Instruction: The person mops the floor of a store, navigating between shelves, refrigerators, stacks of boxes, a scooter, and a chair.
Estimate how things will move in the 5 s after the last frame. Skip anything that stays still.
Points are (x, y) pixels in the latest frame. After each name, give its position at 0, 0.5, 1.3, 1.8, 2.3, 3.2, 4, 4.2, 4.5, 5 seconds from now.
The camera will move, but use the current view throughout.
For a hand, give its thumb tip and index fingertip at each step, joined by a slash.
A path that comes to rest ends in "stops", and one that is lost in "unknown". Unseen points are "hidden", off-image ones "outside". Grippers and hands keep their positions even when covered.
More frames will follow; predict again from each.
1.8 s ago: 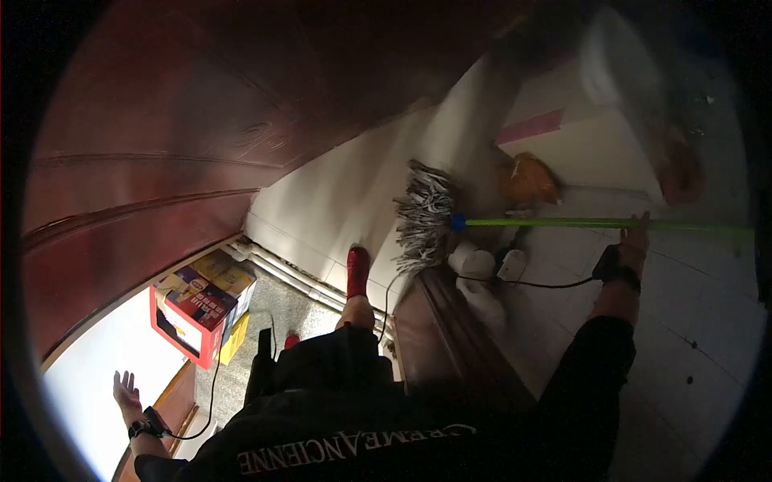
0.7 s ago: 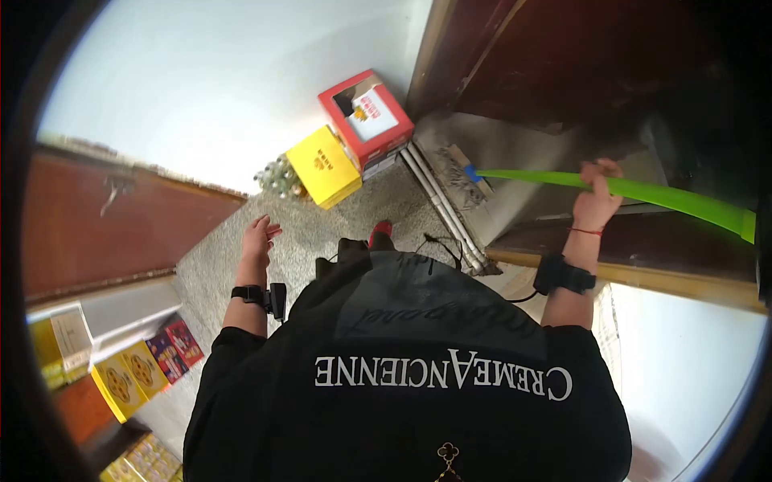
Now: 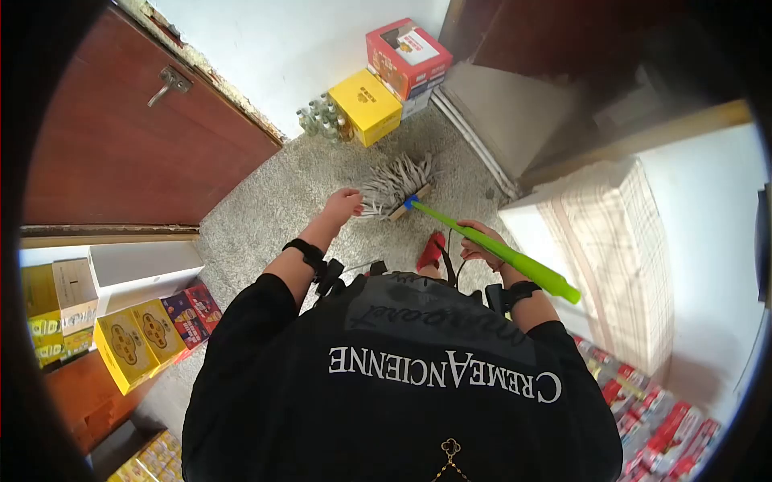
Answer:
string mop with green handle: (449, 222) (417, 297) (421, 395) (439, 312) (466, 247) (496, 409) (497, 361) (495, 401) (496, 441) (503, 400)
left hand: (360, 194)/(360, 194) (404, 288)/(404, 283) (460, 390)/(453, 385) (459, 331)/(455, 330) (470, 281)/(467, 280) (511, 432)/(497, 427) (507, 386)/(497, 381) (508, 422)/(496, 418) (510, 467)/(499, 460) (511, 422)/(505, 411)
right hand: (466, 239)/(459, 223) (469, 347)/(464, 328) (446, 468)/(449, 448) (469, 415)/(474, 392) (503, 346)/(506, 323) (507, 479)/(516, 464) (507, 436)/(515, 420) (508, 466)/(514, 451) outside (504, 459)/(513, 446)

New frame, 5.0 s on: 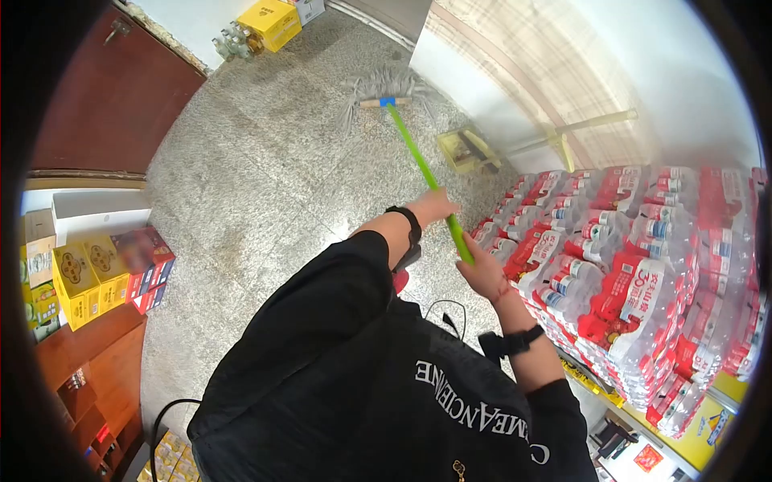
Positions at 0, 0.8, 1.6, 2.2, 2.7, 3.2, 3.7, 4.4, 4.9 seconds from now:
string mop with green handle: (413, 148) (417, 244) (329, 231) (325, 273) (313, 316) (279, 265) (255, 161) (264, 317) (293, 397)
left hand: (456, 207)/(444, 198) (476, 298)/(450, 278) (385, 257)/(366, 243) (334, 320)/(340, 325) (323, 427)/(317, 408) (275, 376)/(278, 359) (251, 242)/(258, 235) (306, 408)/(303, 394) (347, 470)/(345, 460)
right hand: (462, 262)/(468, 233) (483, 361)/(485, 328) (397, 322)/(387, 292) (381, 313)/(378, 301) (320, 354)/(342, 348) (279, 310)/(289, 310) (267, 199)/(274, 203) (291, 350)/(302, 349) (326, 421)/(333, 409)

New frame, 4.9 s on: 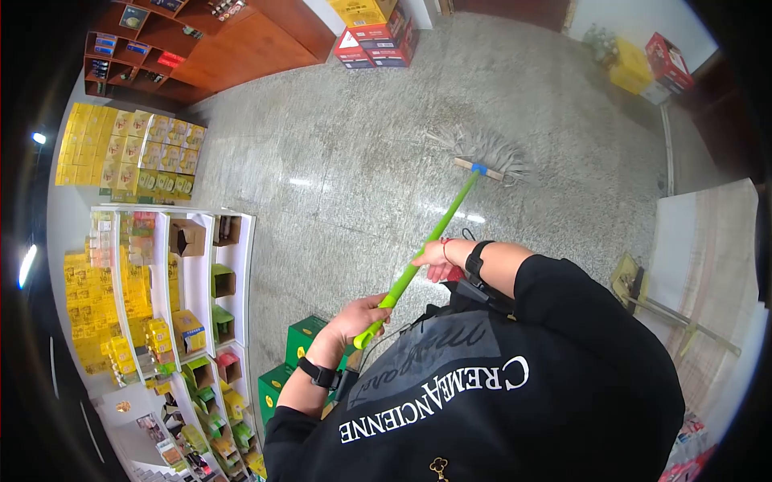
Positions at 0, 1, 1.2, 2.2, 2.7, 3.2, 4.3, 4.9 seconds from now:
string mop with green handle: (450, 212) (537, 127) (518, 139) (557, 59) (555, 50) (517, 76) (560, 23) (467, 55)
left hand: (391, 312)/(396, 305) (527, 185)/(524, 189) (490, 212)/(486, 210) (546, 92)/(542, 96) (545, 79)/(540, 82) (470, 125)/(467, 121) (547, 35)/(545, 39) (423, 101)/(425, 101)
right hand: (412, 264)/(421, 267) (508, 165)/(510, 176) (478, 187)/(480, 198) (531, 87)/(533, 101) (528, 81)/(532, 91) (472, 119)/(477, 135) (535, 47)/(536, 52) (432, 102)/(436, 116)

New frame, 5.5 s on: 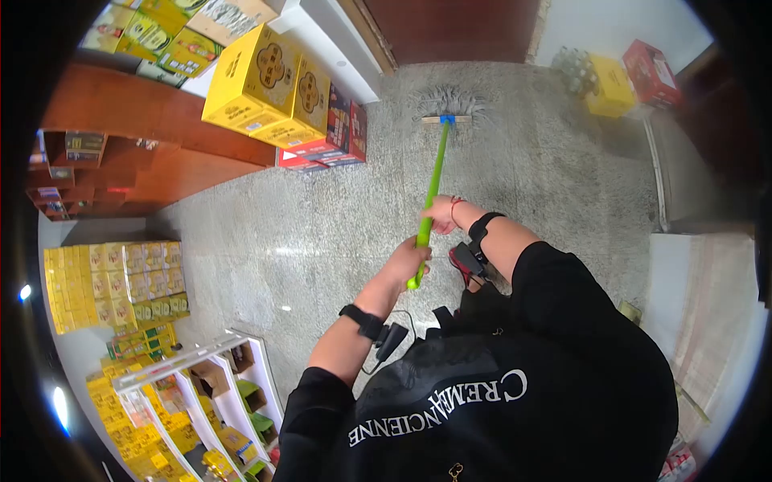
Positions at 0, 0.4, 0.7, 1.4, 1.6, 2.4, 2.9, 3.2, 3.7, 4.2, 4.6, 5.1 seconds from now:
string mop with green handle: (438, 166) (423, 130) (396, 180) (345, 277) (344, 228) (324, 255) (310, 336) (315, 297) (320, 252) (307, 343) (290, 389) (267, 337)
left hand: (430, 253)/(431, 245) (417, 206)/(417, 204) (374, 290)/(375, 277) (331, 380)/(333, 365) (327, 325)/(330, 315) (304, 346)/(308, 335) (294, 420)/(295, 405) (297, 384)/(302, 369) (310, 325)/(315, 315) (294, 419)/(296, 406) (292, 456)/(293, 444) (272, 395)/(275, 388)
right hand: (417, 216)/(427, 226) (410, 174)/(416, 185) (384, 246)/(391, 254) (338, 338)/(348, 338) (338, 285)/(349, 292) (323, 303)/(332, 309) (304, 386)/(316, 383) (306, 341)/(320, 342) (321, 285)/(331, 292) (306, 382)/(316, 384) (296, 422)/(305, 421) (275, 359)/(285, 362)

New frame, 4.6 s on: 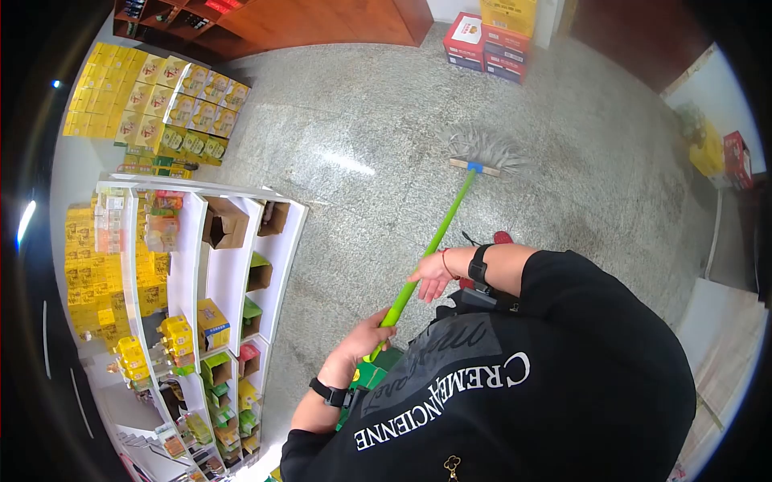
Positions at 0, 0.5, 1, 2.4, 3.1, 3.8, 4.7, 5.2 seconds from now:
string mop with green handle: (449, 214) (455, 133) (419, 129) (362, 55) (324, 177) (337, 153) (340, 204) (341, 266)
left hand: (396, 332)/(398, 313) (425, 208)/(427, 204) (374, 213)/(377, 210) (342, 93)/(345, 95) (279, 273)/(284, 258) (301, 224)/(306, 219) (332, 243)/(337, 243) (387, 293)/(382, 279)
right hand: (408, 280)/(413, 287) (429, 173)/(433, 188) (393, 183)/(396, 194) (350, 87)/(355, 95) (301, 248)/(311, 249) (316, 201)/(327, 199) (339, 272)/(351, 254) (330, 363)/(349, 338)

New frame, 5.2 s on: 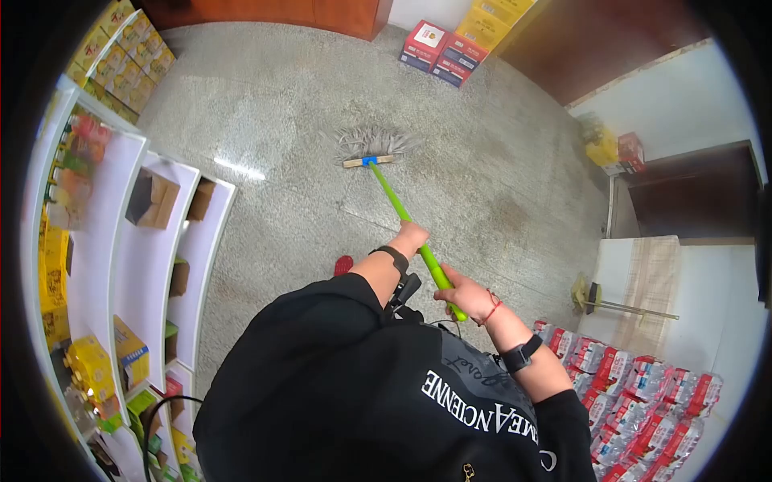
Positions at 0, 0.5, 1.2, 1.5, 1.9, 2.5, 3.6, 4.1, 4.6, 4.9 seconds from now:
string mop with green handle: (393, 198) (398, 250) (300, 190) (330, 218) (454, 303) (502, 294) (554, 318) (565, 368) (577, 348) (572, 331)
left hand: (427, 233)/(407, 225) (445, 282)/(421, 269) (344, 214)/(341, 215) (378, 245)/(377, 252) (482, 326)/(468, 328) (507, 321)/(497, 325) (542, 348)/(530, 347) (552, 401)/(540, 399) (559, 359)/(553, 362) (549, 342)/(545, 342)
right hand: (438, 299)/(442, 266) (478, 358)/(478, 329) (382, 259)/(371, 236) (434, 299)/(419, 273) (524, 392)/(524, 370) (548, 380)/(549, 362) (568, 397)/(572, 382) (569, 443)/(574, 432) (595, 411)/(600, 398) (573, 398)/(578, 385)

